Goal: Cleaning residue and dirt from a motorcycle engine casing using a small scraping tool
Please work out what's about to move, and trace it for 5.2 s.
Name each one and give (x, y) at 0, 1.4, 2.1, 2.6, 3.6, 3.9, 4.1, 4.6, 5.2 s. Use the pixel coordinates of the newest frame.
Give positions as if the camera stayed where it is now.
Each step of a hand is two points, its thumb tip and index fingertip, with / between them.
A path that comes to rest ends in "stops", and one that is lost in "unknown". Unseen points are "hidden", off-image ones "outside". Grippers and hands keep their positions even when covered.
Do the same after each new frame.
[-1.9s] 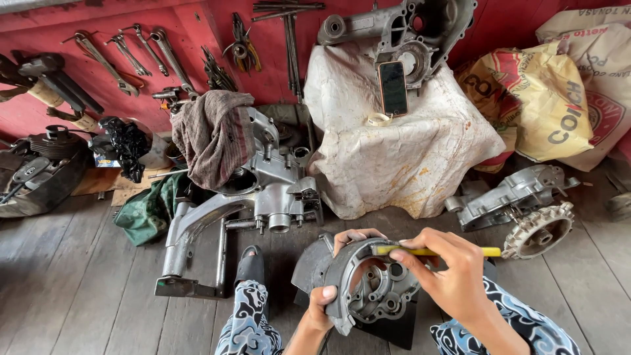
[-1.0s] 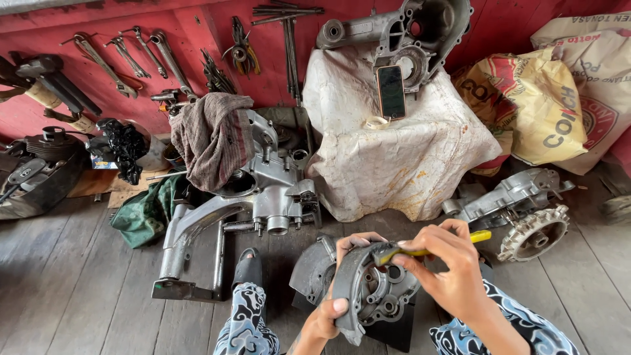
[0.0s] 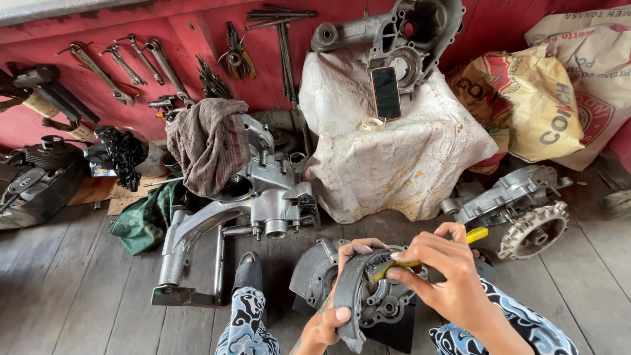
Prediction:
curved grey metal brake shoe: (350, 283) (352, 283) (359, 284) (355, 284) (345, 281) (334, 273) (316, 269) (327, 269) (343, 277)
yellow-handled wire brush: (429, 253) (418, 271) (415, 277) (408, 284) (428, 256) (441, 251) (443, 243) (430, 251) (410, 260)
left hand: (347, 313)/(369, 247) (344, 311)/(373, 249) (342, 303)/(367, 281) (344, 300)/(379, 260) (337, 304)/(369, 249) (324, 303)/(353, 243) (299, 292)/(344, 240) (311, 292)/(352, 236) (328, 294)/(369, 244)
right hand: (389, 273)/(398, 264) (377, 295)/(385, 284) (379, 312)/(387, 299) (375, 330)/(383, 312) (392, 275)/(398, 266) (401, 261)/(409, 253) (414, 248)/(420, 248) (391, 259)/(401, 251) (371, 283)/(380, 270)

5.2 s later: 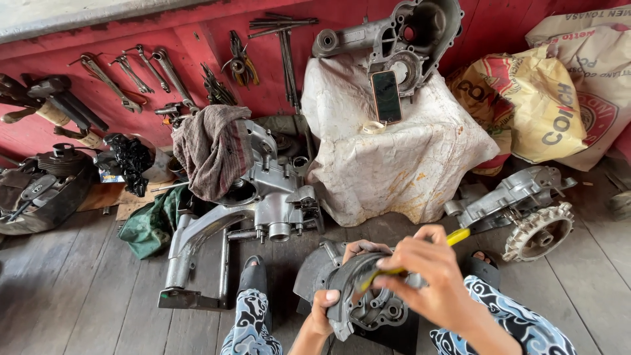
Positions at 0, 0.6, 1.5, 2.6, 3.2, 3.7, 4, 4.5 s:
curved grey metal brake shoe: (347, 278) (347, 270) (346, 273) (343, 273) (342, 269) (336, 251) (346, 257) (373, 246)
yellow-handled wire brush: (414, 261) (393, 290) (408, 272) (419, 269) (416, 263) (421, 243) (379, 287) (434, 261)
left hand: (333, 295)/(373, 245) (329, 313)/(353, 278) (343, 296)/(368, 242) (342, 296)/(357, 236) (347, 299)/(359, 232) (321, 248)/(327, 219) (330, 239)/(362, 239) (376, 298)/(377, 233)
right hand: (375, 285)/(384, 271) (364, 327)/(377, 311) (370, 298)/(382, 288) (380, 265)/(392, 261) (379, 267)/(394, 268) (397, 258)/(407, 255) (374, 297)/(364, 261) (420, 229)/(417, 235)

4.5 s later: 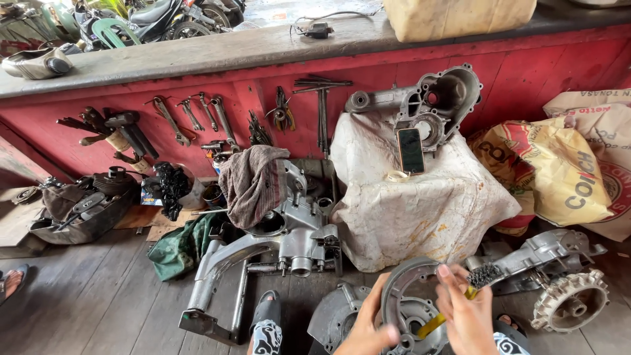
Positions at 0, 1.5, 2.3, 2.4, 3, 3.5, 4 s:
curved grey metal brake shoe: (396, 283) (358, 277) (362, 281) (366, 282) (372, 287) (368, 284) (362, 282)
yellow-handled wire brush: (456, 306) (442, 301) (451, 281) (440, 287) (432, 284) (431, 278) (432, 299)
left hand: (400, 328)/(401, 270) (343, 301)/(384, 264) (349, 289)/(384, 260) (356, 291)/(386, 255) (366, 293)/(392, 265) (364, 288)/(387, 263) (362, 295)/(384, 269)
right hand: (442, 272)/(439, 279) (400, 310)/(413, 274) (419, 287)/(418, 279) (406, 296)/(404, 287) (400, 303)/(396, 297) (402, 294)/(400, 286) (408, 293)/(405, 282)

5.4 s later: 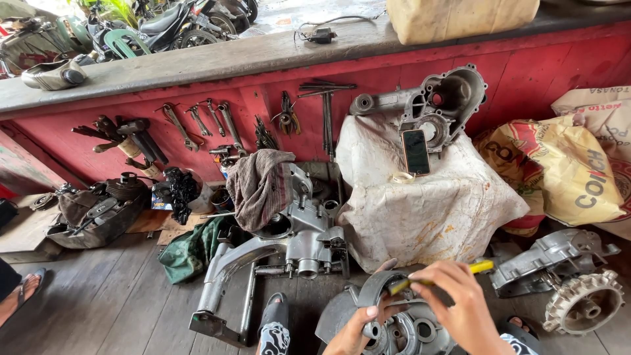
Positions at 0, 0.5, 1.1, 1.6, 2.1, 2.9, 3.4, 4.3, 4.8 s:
curved grey metal brake shoe: (372, 290) (368, 286) (370, 290) (368, 288) (375, 293) (366, 289) (360, 284) stops
yellow-handled wire brush: (440, 277) (445, 283) (445, 283) (443, 294) (439, 293) (448, 300) (442, 298) stops
left hand: (376, 308)/(390, 262) (377, 312)/(382, 253) (381, 316)/(385, 258) (382, 319)/(379, 256) (387, 318)/(396, 267) (381, 322)/(376, 254) (369, 316)/(370, 253) (373, 322)/(368, 254) (367, 321)/(369, 254)
right hand: (414, 294)/(412, 284) (422, 288)/(421, 275) (421, 289)/(427, 281) (419, 291)/(424, 287) (417, 303)/(415, 293) (421, 294)/(425, 290) (424, 291)/(427, 286) (421, 300)/(430, 297) (423, 298)/(430, 296)

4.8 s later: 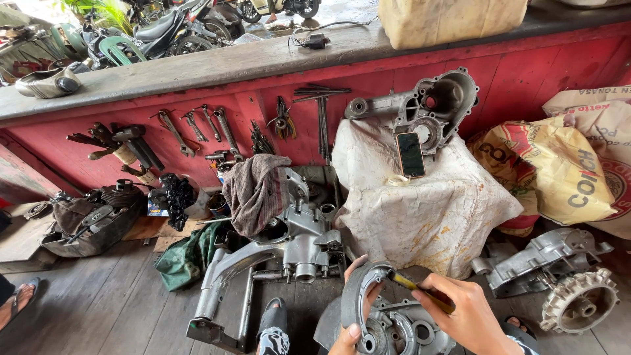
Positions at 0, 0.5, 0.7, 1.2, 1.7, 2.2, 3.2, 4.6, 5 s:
curved grey metal brake shoe: (353, 289) (359, 292) (353, 294) (352, 294) (352, 292) (353, 291) (366, 298) stops
yellow-handled wire brush: (437, 300) (447, 285) (449, 286) (452, 289) (451, 289) (447, 292) (437, 288) (442, 292) (438, 297)
left hand: (362, 322)/(364, 255) (365, 328)/(373, 259) (357, 325)/(373, 258) (355, 325)/(373, 259) (352, 324)/(370, 258) (355, 323)/(371, 258) (377, 330)/(377, 263) (390, 333)/(374, 263) (387, 334)/(375, 263)
right hand: (419, 298)/(425, 296) (423, 294)/(420, 283) (423, 294)/(422, 285) (424, 295)/(424, 286) (420, 295)/(419, 287) (418, 299)/(418, 289) (410, 293)/(411, 284) (412, 291)/(417, 286) (409, 293)/(413, 289)

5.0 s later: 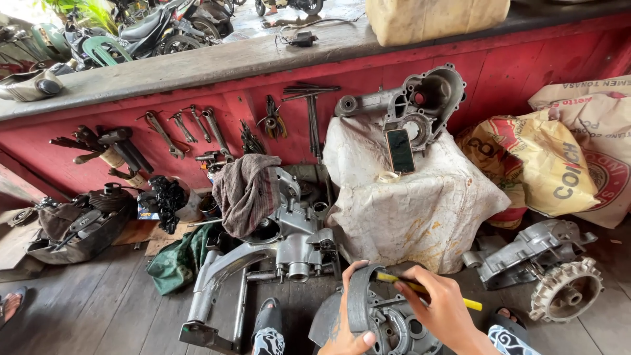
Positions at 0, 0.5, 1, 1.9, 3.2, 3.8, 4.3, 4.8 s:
left hand: (377, 330)/(365, 259) (371, 327)/(366, 259) (369, 325)/(364, 257) (373, 330)/(368, 259) (376, 337)/(371, 262) (381, 334)/(377, 262) (367, 300)/(382, 269) (369, 308)/(384, 271)
right hand: (399, 288)/(403, 284) (395, 295)/(398, 290) (397, 289)/(402, 288) (396, 292)/(400, 291) (403, 290)/(414, 289) (403, 296)/(414, 300) (396, 304)/(400, 295) (396, 301)/(394, 292)

